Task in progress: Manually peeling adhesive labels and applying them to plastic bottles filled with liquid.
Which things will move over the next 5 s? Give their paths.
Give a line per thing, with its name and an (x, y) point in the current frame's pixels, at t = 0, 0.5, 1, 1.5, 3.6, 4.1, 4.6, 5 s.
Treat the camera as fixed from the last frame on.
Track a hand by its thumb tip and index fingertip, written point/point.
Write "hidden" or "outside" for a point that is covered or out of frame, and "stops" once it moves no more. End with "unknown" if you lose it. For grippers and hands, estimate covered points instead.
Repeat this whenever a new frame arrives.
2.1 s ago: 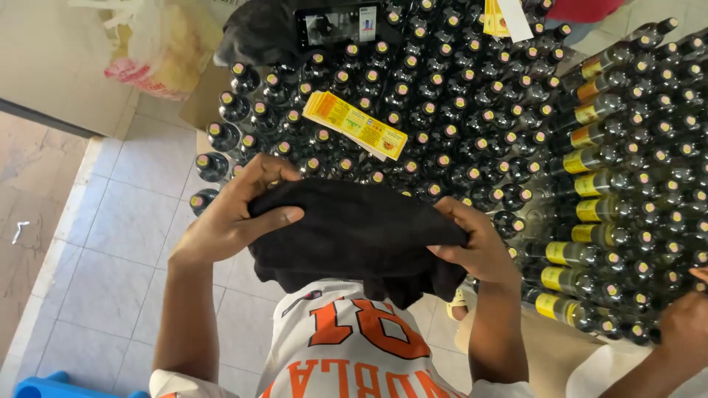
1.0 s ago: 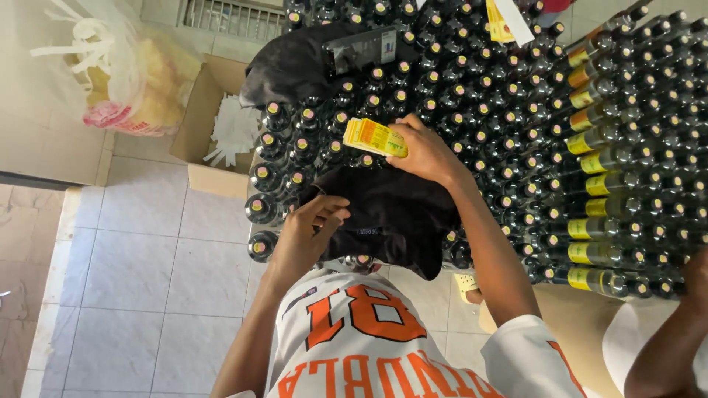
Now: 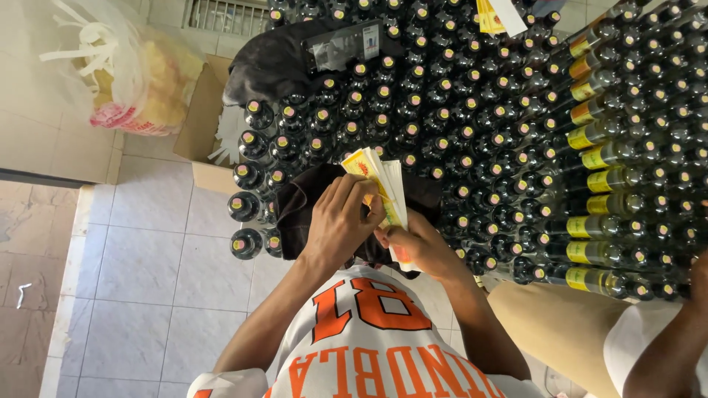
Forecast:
stack of yellow labels: (382, 201) (357, 212) (347, 253) (337, 227) (292, 130) stops
thin rubber band: (368, 184) (338, 177) (182, 154) hidden hidden hidden hidden hidden
left hand: (373, 193)/(374, 192) (327, 177)/(333, 173) (184, 158)/(189, 154) (177, 164)/(184, 168) (184, 141)/(195, 131) (310, 190)/(324, 180) (390, 233)/(398, 219) (432, 241)/(439, 228)
right hand: (381, 234)/(378, 239) (361, 238)/(356, 245) (364, 275)/(353, 279) (345, 252)/(336, 249) (459, 228)/(483, 164) unknown

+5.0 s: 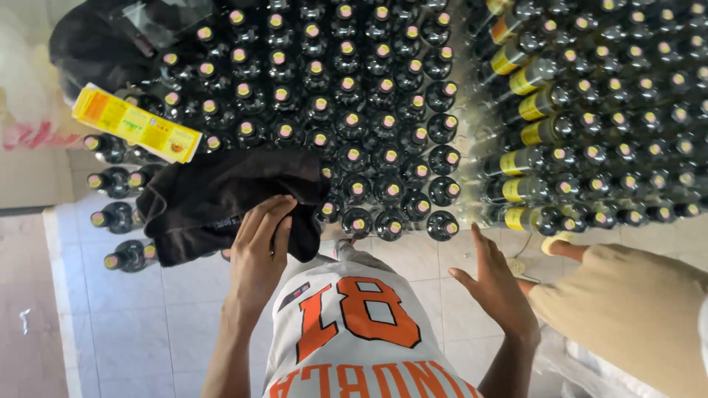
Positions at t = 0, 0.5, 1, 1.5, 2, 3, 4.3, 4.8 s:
black cloth garment: (232, 202) (252, 194) (252, 205) (272, 186) (315, 164) (330, 169) outside (367, 55)
left hand: (288, 219)/(294, 203) (260, 170)/(251, 142) (224, 202)/(218, 170) (148, 205)/(168, 174) (146, 167)/(182, 156) (204, 174)/(210, 132) unknown
right hand: (452, 268)/(475, 226) (348, 225)/(336, 195) (232, 200)/(243, 191) (273, 192)/(285, 192) (347, 180)/(353, 176) (397, 176)/(402, 136) outside outside

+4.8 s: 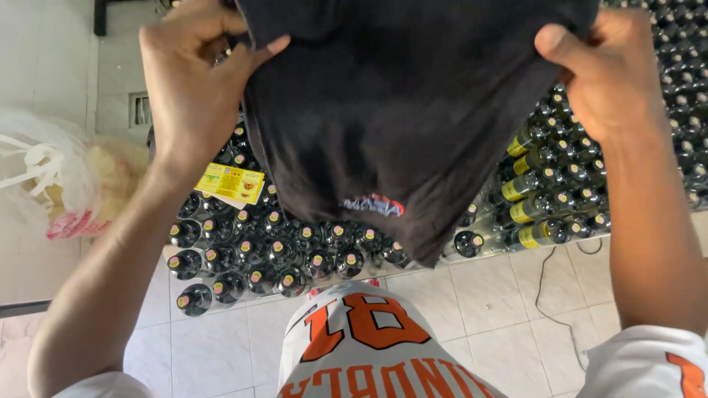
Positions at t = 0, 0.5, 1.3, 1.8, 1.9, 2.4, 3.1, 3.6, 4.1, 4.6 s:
black cloth garment: (404, 111) (385, 65) (352, 227) (351, 177) (352, 180) (350, 182) (364, 172) (374, 183) (348, 217) (349, 227)
left hand: (280, 39)/(263, 48) outside/(216, 15) (275, 306)/(278, 302) (298, 171)/(282, 133) (298, 174)/(282, 136) (310, 230)/(284, 183) (289, 180)/(307, 155) (356, 114)/(364, 102) (300, 160)/(338, 166) (312, 221)/(311, 212)
right hand: (546, 40)/(569, 48) outside (447, 294)/(440, 284) (417, 154)/(419, 141) (419, 155)/(421, 142) (408, 236)/(407, 206) (448, 185)/(434, 174) (361, 300)/(352, 282) (402, 216)/(402, 223) (387, 199)/(387, 211)

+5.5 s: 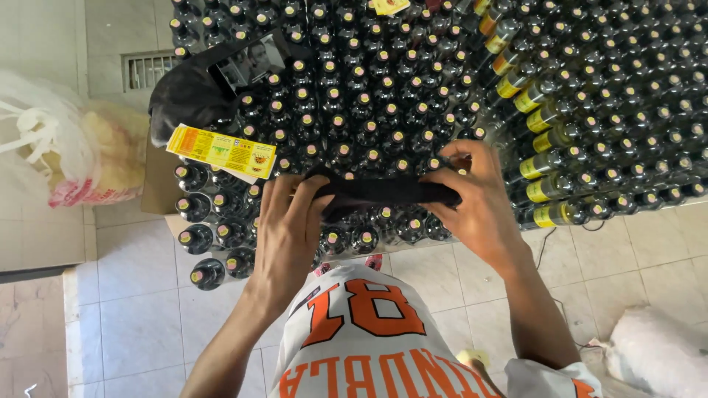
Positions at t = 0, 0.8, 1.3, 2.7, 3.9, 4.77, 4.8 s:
black cloth garment: (382, 195) (344, 228) (336, 203) stops
clear plastic bottle with black cap: (488, 222) (488, 222) (488, 222) (488, 222) (333, 188) (327, 173) (329, 173)
left hand: (330, 197)/(325, 181) (287, 184)/(285, 180) (291, 178)/(276, 150) (348, 218)/(347, 188) (312, 260)/(317, 245) (311, 219)/(321, 190) (313, 218)/(322, 189)
right hand: (421, 196)/(423, 181) (368, 190)/(377, 172) (365, 169)/(377, 154) (476, 255)/(505, 233) (321, 203)/(353, 176) (329, 217)/(350, 183) (329, 217)/(351, 183)

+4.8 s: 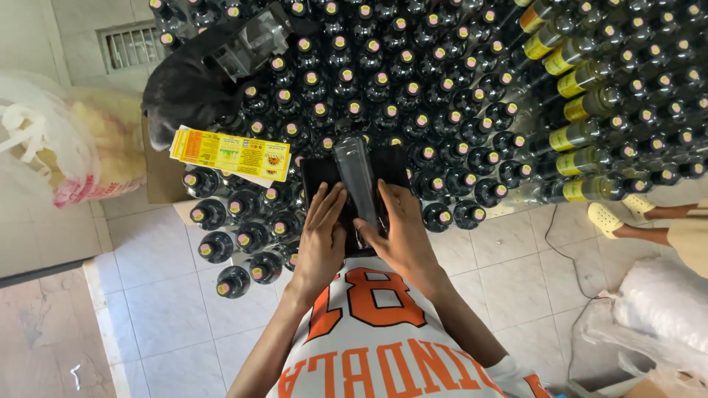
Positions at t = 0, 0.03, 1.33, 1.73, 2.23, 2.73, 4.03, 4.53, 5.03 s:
yellow adhesive label: hidden hidden (242, 171) (338, 193) (406, 226) (383, 228) (392, 233) (449, 199) (448, 220)
white backing paper strip: hidden hidden hidden hidden hidden hidden (374, 238) (236, 222) (251, 213)
left hand: (337, 224)/(345, 193) (339, 223)/(346, 191) (286, 177)/(283, 171) (330, 220)/(329, 218) (397, 228)/(395, 220) (345, 215)/(346, 197) (352, 248)/(368, 232) (186, 240)/(188, 227) (367, 267)/(366, 242)
right hand: (357, 222)/(377, 182) (357, 222)/(377, 182) (406, 226)/(413, 196) (409, 233)/(415, 215) (398, 234)/(401, 210) (448, 247)/(444, 239) (391, 253)/(383, 248) (490, 204)/(490, 208) (476, 251)/(472, 237)

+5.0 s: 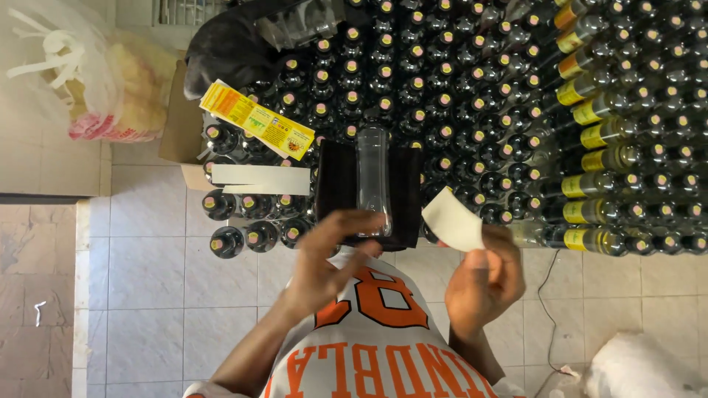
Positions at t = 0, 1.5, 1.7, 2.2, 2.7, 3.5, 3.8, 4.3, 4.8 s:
clear plastic bottle with black cap: (374, 177) (374, 177) (374, 177) (374, 177) (374, 177) (374, 177) (374, 177) (405, 162) (423, 163)
yellow adhesive label: (454, 219) (382, 173) (381, 170) (379, 168) (379, 168) (379, 169) (380, 169) (404, 171) (438, 188)
left hand: (365, 245)/(371, 219) (354, 168)/(350, 173) (353, 166)/(349, 168) (351, 165)/(348, 168) (350, 165)/(346, 170) (351, 166)/(347, 176) (355, 165)/(351, 178) (390, 163)/(383, 166) (408, 198)/(404, 181)
right hand: (474, 253)/(473, 240) (392, 169)/(401, 176) (389, 165)/(398, 174) (391, 163)/(399, 172) (389, 163)/(398, 172) (391, 163)/(396, 171) (390, 169)/(396, 173) (388, 222)/(403, 179) (394, 225)/(436, 184)

